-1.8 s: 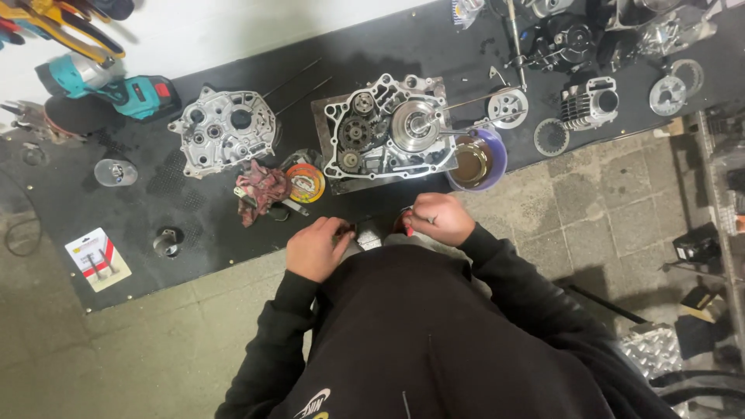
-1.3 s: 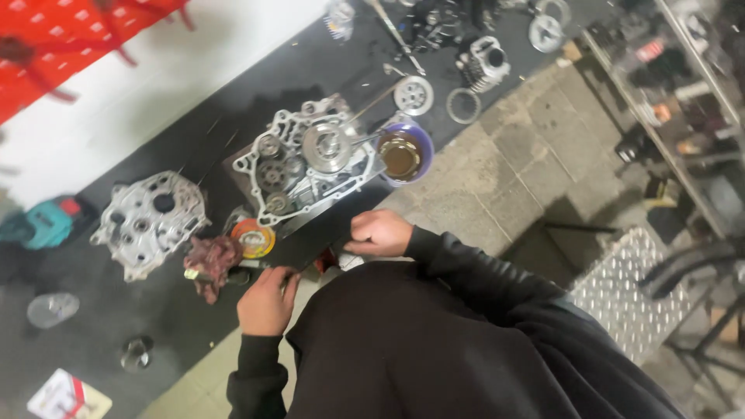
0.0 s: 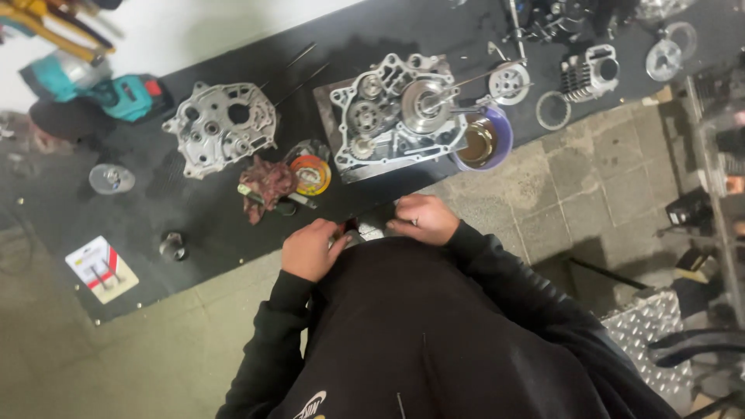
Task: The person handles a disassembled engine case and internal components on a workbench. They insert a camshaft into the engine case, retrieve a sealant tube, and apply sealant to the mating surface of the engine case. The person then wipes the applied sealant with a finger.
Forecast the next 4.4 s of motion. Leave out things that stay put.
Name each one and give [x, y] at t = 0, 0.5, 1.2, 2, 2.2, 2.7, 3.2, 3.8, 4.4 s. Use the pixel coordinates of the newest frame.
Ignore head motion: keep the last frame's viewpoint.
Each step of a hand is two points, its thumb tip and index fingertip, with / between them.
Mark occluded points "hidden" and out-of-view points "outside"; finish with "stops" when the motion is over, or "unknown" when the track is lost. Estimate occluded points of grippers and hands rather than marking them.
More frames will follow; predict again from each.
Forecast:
steel shaft with gear and spring: [363, 147] [363, 147] [363, 147] [363, 147] [363, 147] [385, 145] stops
left hand: [347, 238]/[337, 237] [345, 238]/[333, 235] [346, 232]/[334, 229] [374, 172]/[361, 144] [371, 172]/[361, 145] stops
right hand: [389, 227]/[406, 224] [384, 225]/[400, 220] [391, 221]/[408, 216] [422, 193]/[434, 188] [413, 157]/[409, 126] [390, 152]/[395, 139] [389, 158]/[388, 144] [389, 157]/[383, 144] [389, 159]/[381, 144]

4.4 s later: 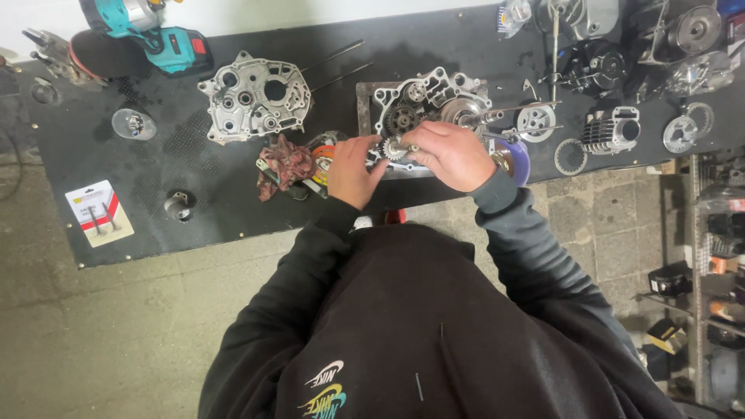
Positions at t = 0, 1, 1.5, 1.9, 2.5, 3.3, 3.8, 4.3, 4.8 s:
silver crankcase half with two long studs: [256, 98] [256, 98] [256, 98] [256, 98] [256, 98] [256, 98] [213, 87] [206, 154] [198, 185]
steel shaft with gear and spring: [399, 148] [396, 150] [396, 147] [400, 144] [356, 123] [356, 123] [356, 123] [339, 119] [340, 120]
left hand: [385, 163]/[377, 139] [380, 166]/[376, 136] [379, 166]/[376, 135] [376, 164]/[364, 132] [225, 159]/[209, 141] [214, 116]/[226, 64] [191, 119]/[194, 58] [147, 179]/[130, 95] [116, 212]/[146, 152]
right hand: [410, 158]/[405, 142] [414, 159]/[401, 143] [409, 159]/[398, 138] [419, 160]/[407, 127] [411, 185]/[415, 177] [333, 212]/[341, 205] [330, 206]/[338, 201] [314, 122]/[322, 104] [315, 118]/[319, 104]

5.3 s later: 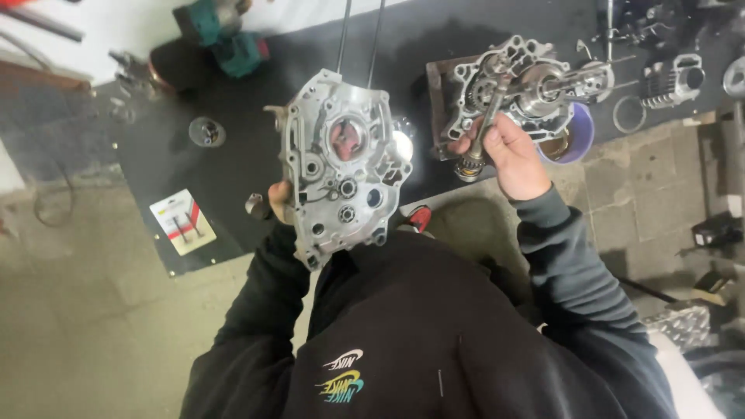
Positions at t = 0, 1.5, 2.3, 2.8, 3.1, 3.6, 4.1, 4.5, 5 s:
silver crankcase half with two long studs: [341, 166] [329, 157] [317, 153] [301, 160] [347, 157] [364, 154] [361, 160] [288, 199] [259, 200]
steel shaft with gear and spring: [480, 137] [442, 192] [467, 177] [479, 170] [483, 183] [471, 201] [472, 204] [485, 203] [465, 191]
left hand: [262, 206]/[290, 171] [315, 151]/[352, 131] [282, 158]/[321, 140] [312, 152]/[348, 136] [302, 154]/[336, 135] [301, 159]/[328, 149] [290, 155]/[331, 136] [219, 202]/[251, 174] [215, 200]/[243, 179]
right hand: [490, 131]/[473, 136] [495, 155]/[429, 174] [492, 166]/[461, 161] [508, 163]/[467, 153] [499, 178]/[468, 167] [478, 198]/[449, 189] [480, 201]/[452, 193] [495, 200]/[468, 190] [465, 191]/[449, 183]

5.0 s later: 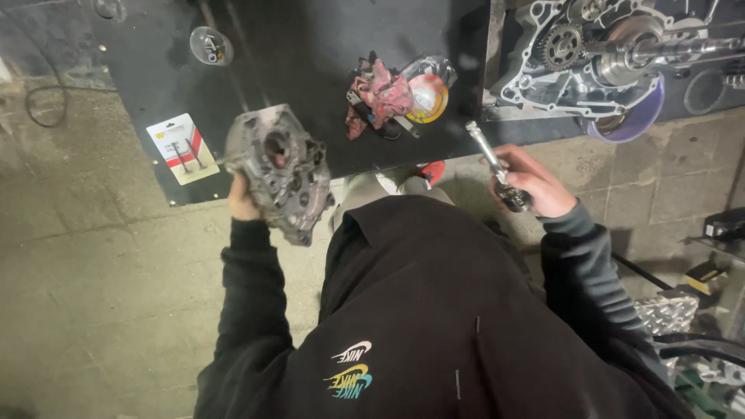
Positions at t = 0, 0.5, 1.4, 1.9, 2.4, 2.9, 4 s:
silver crankcase half with two long studs: [279, 172] [353, 142] [276, 186] [412, 95] stops
steel shaft with gear and spring: [499, 170] [512, 192] [505, 202] [582, 181] [667, 188] [686, 179] [646, 178]
left hand: [233, 172]/[261, 148] [305, 126]/[328, 117] [255, 166]/[244, 167] [327, 181]/[330, 173] [605, 206]/[611, 181] [636, 189]/[653, 148] [673, 197]/[717, 156]
right hand: [507, 175]/[488, 164] [520, 197]/[501, 184] [516, 215]/[488, 197] [610, 186]/[576, 168] [730, 200]/[703, 177] [703, 187]/[691, 175] [630, 167]/[617, 162]

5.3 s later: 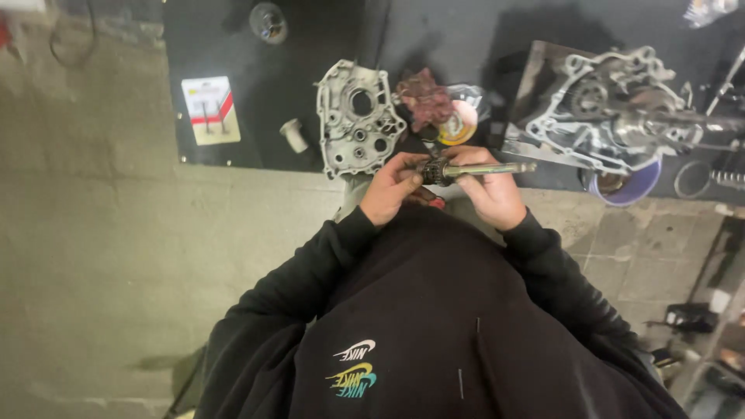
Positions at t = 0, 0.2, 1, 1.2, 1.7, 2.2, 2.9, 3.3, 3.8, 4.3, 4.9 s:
silver crankcase half with two long studs: [359, 120] [359, 120] [359, 120] [359, 120] [359, 120] [335, 122] [322, 130] [312, 129] [314, 113] [338, 87] [355, 88]
steel shaft with gear and spring: [461, 171] [432, 159] [401, 143] [410, 138] [418, 134] [429, 135] [446, 154] [448, 155] [461, 140] [449, 125] [425, 145]
left hand: [420, 177]/[426, 160] [395, 177]/[400, 166] [385, 180]/[381, 158] [391, 177]/[387, 157] [328, 150]/[332, 146] [331, 81]/[324, 61] [324, 87]/[328, 58] [311, 93]/[306, 57] [293, 94]/[271, 58] [285, 97]/[281, 91] [280, 115]/[298, 116]
right hand: [459, 175]/[457, 166] [427, 163]/[420, 156] [395, 174]/[387, 147] [402, 164]/[397, 139] [411, 156]/[406, 134] [419, 159]/[416, 135] [434, 175]/[432, 150] [436, 181]/[432, 155] [460, 168]/[445, 140] [458, 157]/[431, 131] [444, 163]/[410, 152]

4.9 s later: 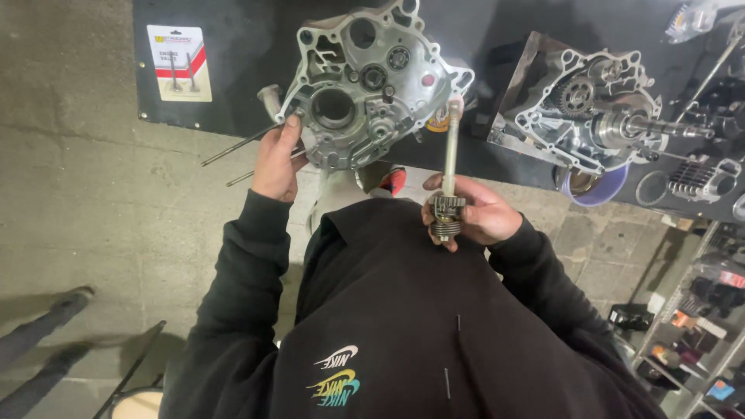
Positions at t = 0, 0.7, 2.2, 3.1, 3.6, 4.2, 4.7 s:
silver crankcase half with two long studs: [367, 88] [386, 107] [407, 122] [412, 127] [408, 114] [407, 110] [410, 117]
steel shaft with gear and spring: [449, 183] [453, 169] [465, 143] [466, 143] [472, 129] [476, 114] [450, 115]
left hand: [289, 119]/[305, 117] [316, 151]/[309, 129] [335, 169]/[328, 138] [335, 171]/[335, 141] [332, 162]/[333, 147] stops
right hand: [470, 210]/[429, 184] [482, 186]/[431, 166] [483, 153]/[454, 147] [485, 152]/[459, 144] [485, 143]/[457, 129] [501, 132]/[447, 122] [475, 189]/[507, 167]

